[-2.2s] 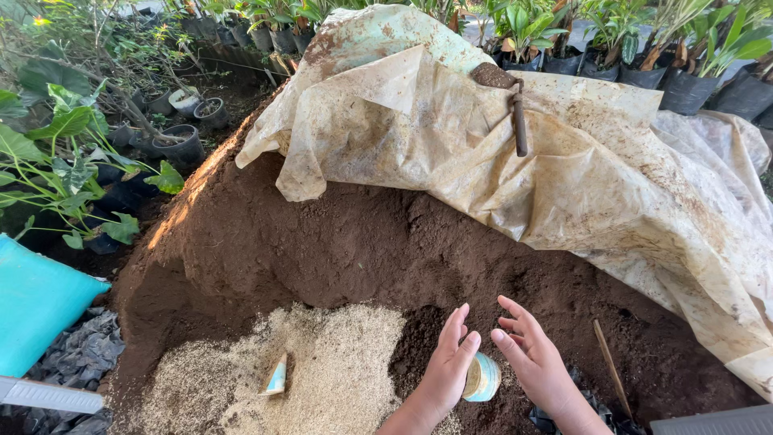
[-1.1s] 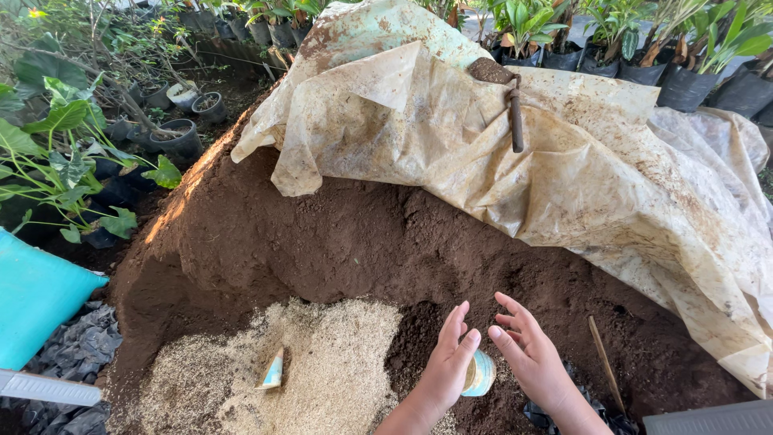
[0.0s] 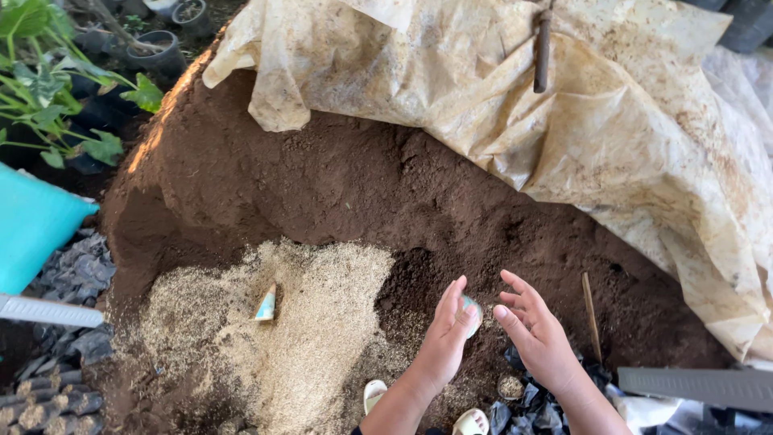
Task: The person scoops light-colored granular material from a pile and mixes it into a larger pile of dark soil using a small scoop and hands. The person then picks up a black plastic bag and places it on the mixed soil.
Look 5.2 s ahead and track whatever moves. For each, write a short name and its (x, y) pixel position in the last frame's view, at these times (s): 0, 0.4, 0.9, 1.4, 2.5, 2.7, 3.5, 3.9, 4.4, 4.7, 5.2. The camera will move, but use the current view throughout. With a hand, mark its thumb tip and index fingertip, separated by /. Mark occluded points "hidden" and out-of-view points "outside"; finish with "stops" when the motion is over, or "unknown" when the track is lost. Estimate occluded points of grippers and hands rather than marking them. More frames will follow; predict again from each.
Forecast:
wide cream and blue plastic scoop: (472, 317) (472, 317) (472, 317) (472, 317) (472, 317) (472, 317) (480, 308) (496, 299) (442, 285) (424, 298) (398, 312)
left hand: (469, 303)/(461, 278) (454, 282)/(451, 267) (458, 291)/(457, 281) (452, 300)/(447, 289) (456, 318)/(448, 305) (459, 320)/(460, 310) (427, 318)/(425, 319) (430, 317)/(426, 317) (438, 325)/(429, 320) (425, 325)/(417, 322) (407, 332)/(401, 331)
right hand: (499, 309)/(507, 274) (494, 300)/(503, 272) (480, 303)/(483, 282) (456, 306)/(454, 285) (459, 327)/(458, 303) (461, 331)/(463, 306) (463, 320)/(477, 299) (482, 310)/(504, 286) (451, 303)/(439, 276) (436, 312)/(418, 290) (413, 319)/(388, 305)

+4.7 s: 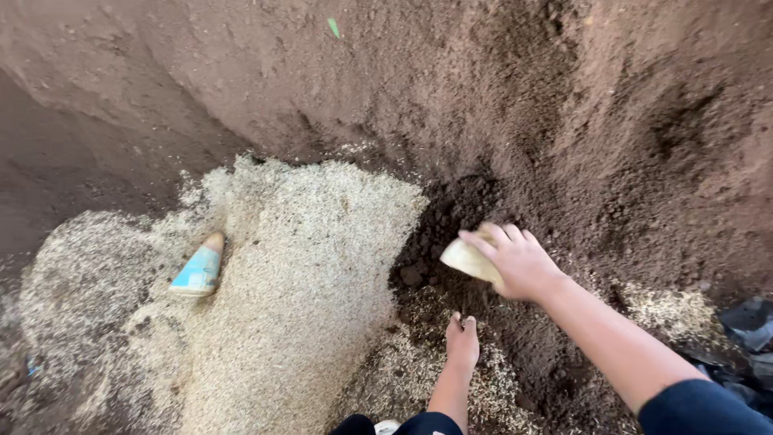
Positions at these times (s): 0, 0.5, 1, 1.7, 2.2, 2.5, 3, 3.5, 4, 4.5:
wide cream and blue plastic scoop: (473, 259) (424, 283) (417, 271) (497, 217) (641, 65) (616, 34) (653, 64) (626, 29) (620, 90) (744, 135)
left hand: (471, 315)/(457, 310) (438, 323)/(429, 322) (431, 319)/(422, 318) (454, 310)/(444, 309) (463, 308)/(450, 306) (470, 305)/(453, 304) (470, 298)/(454, 297) (475, 298)/(457, 297) (478, 296)/(460, 293) (483, 296)/(458, 291)
right hand: (499, 282)/(464, 235) (450, 295)/(405, 266) (437, 281)/(395, 254) (523, 236)/(499, 195) (640, 106)/(679, 39) (607, 90)/(638, 10) (651, 113)/(700, 32) (631, 79)/outside (634, 141)/(663, 52) (696, 180)/(769, 126)

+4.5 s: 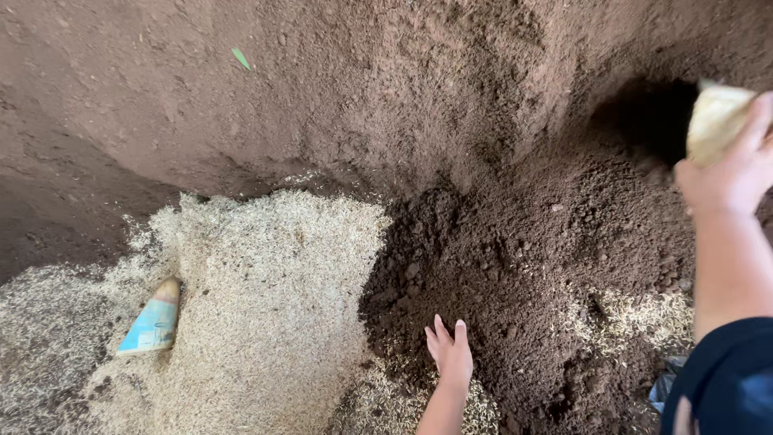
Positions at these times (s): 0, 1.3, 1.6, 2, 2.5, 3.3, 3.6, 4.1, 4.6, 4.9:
wide cream and blue plastic scoop: (720, 123) (653, 208) (563, 290) (696, 201) (553, 288) (539, 255) (547, 168) (505, 285) (647, 308) (594, 318)
left hand: (461, 322)/(434, 316) (450, 323)/(434, 307) (450, 321)/(441, 310) (463, 314)/(452, 297) (455, 308)/(436, 299) (466, 306)/(454, 296) (456, 317)/(443, 306) (445, 328)/(436, 318) (436, 332)/(420, 330) (447, 332)/(427, 331)
right hand: (673, 180)/(748, 116) (640, 244)/(686, 178) (581, 329)/(566, 255) (673, 235)/(721, 173) (575, 322)/(573, 252) (560, 287)/(562, 221) (556, 206)/(565, 138) (534, 312)/(506, 251) (632, 311)/(688, 262) (588, 333)/(621, 289)

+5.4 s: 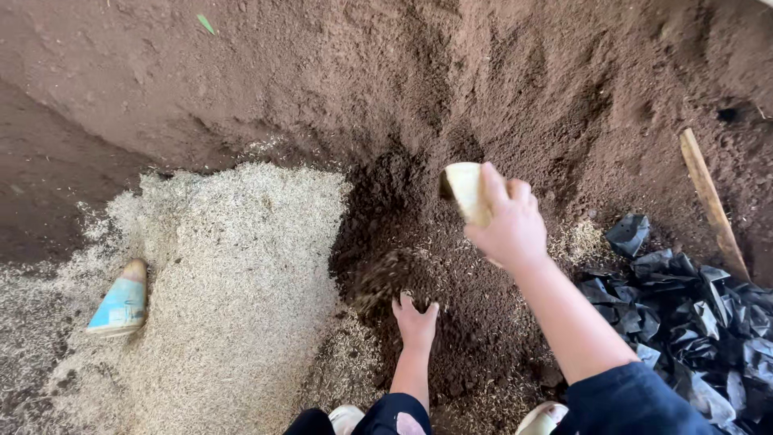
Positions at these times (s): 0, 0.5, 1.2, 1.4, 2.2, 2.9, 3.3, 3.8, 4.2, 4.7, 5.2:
wide cream and blue plastic scoop: (469, 197) (497, 229) (474, 235) (514, 176) (468, 194) (399, 164) (395, 196) (492, 207) (481, 235) (358, 237) (318, 299)
left hand: (434, 301)/(399, 291) (409, 297)/(393, 284) (412, 272)/(395, 273) (413, 272)/(394, 270) (419, 275)/(399, 271) (398, 299)/(378, 306) (380, 301)/(369, 308) (373, 305)/(360, 310) (379, 290)/(370, 297) (323, 308)/(303, 318) (218, 317)/(195, 332)
right hand: (472, 234)/(486, 170) (500, 248)/(516, 210) (479, 261)/(501, 207) (510, 205)/(538, 152) (474, 222)/(475, 171) (421, 186)/(399, 141) (420, 211)/(389, 178) (501, 227)/(490, 180) (483, 251)/(485, 197) (358, 251)/(380, 187) (318, 304)/(349, 275)

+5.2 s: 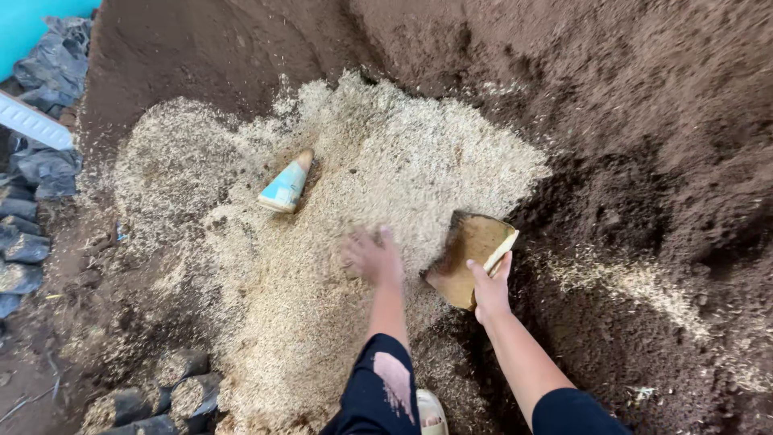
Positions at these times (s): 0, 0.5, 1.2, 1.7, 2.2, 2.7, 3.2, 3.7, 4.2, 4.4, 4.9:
wide cream and blue plastic scoop: (471, 259) (588, 254) (659, 231) (490, 269) (504, 266) outside outside (491, 321) (474, 310) (506, 309) outside
left hand: (386, 227)/(357, 228) (562, 240)/(540, 211) (514, 281)/(481, 259) (394, 240)/(349, 239) (494, 250)/(473, 240) (593, 236)/(602, 223) (608, 289)/(597, 287) (369, 270)/(331, 264) (441, 276)/(418, 262) (478, 273)/(457, 253) (693, 274)/(671, 256)
right hand: (472, 264)/(513, 252) (583, 275)/(612, 237) (658, 283)/(719, 200) (490, 278)/(535, 253) (509, 282)/(539, 260) outside outside (485, 331)/(535, 299) (475, 321)/(502, 307) (509, 319)/(536, 301) outside

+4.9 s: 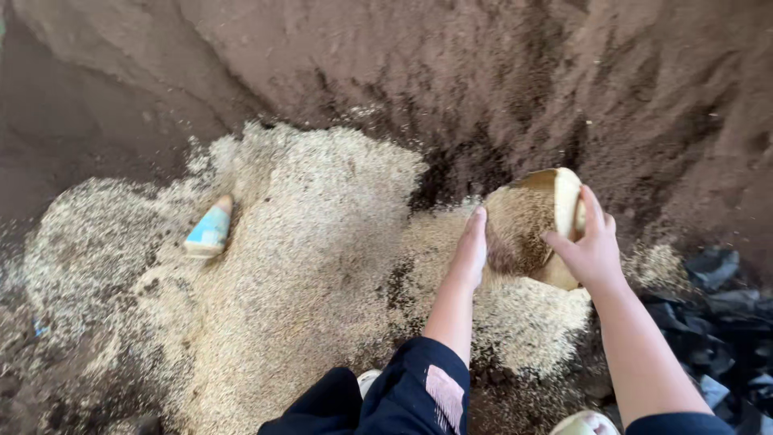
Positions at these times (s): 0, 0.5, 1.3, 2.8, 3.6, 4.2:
wide cream and blue plastic scoop: (541, 226) (552, 200) (640, 245) stops
left hand: (481, 207)/(479, 205) (474, 238)/(467, 235) (437, 260)/(425, 266) (462, 241)/(464, 246) (481, 266)/(466, 280) (462, 319)/(438, 340)
right hand: (544, 237)/(585, 184) (559, 226)/(587, 175) (555, 245)/(561, 260) (560, 226)/(554, 242) (548, 255)/(547, 273) (530, 318)/(547, 338)

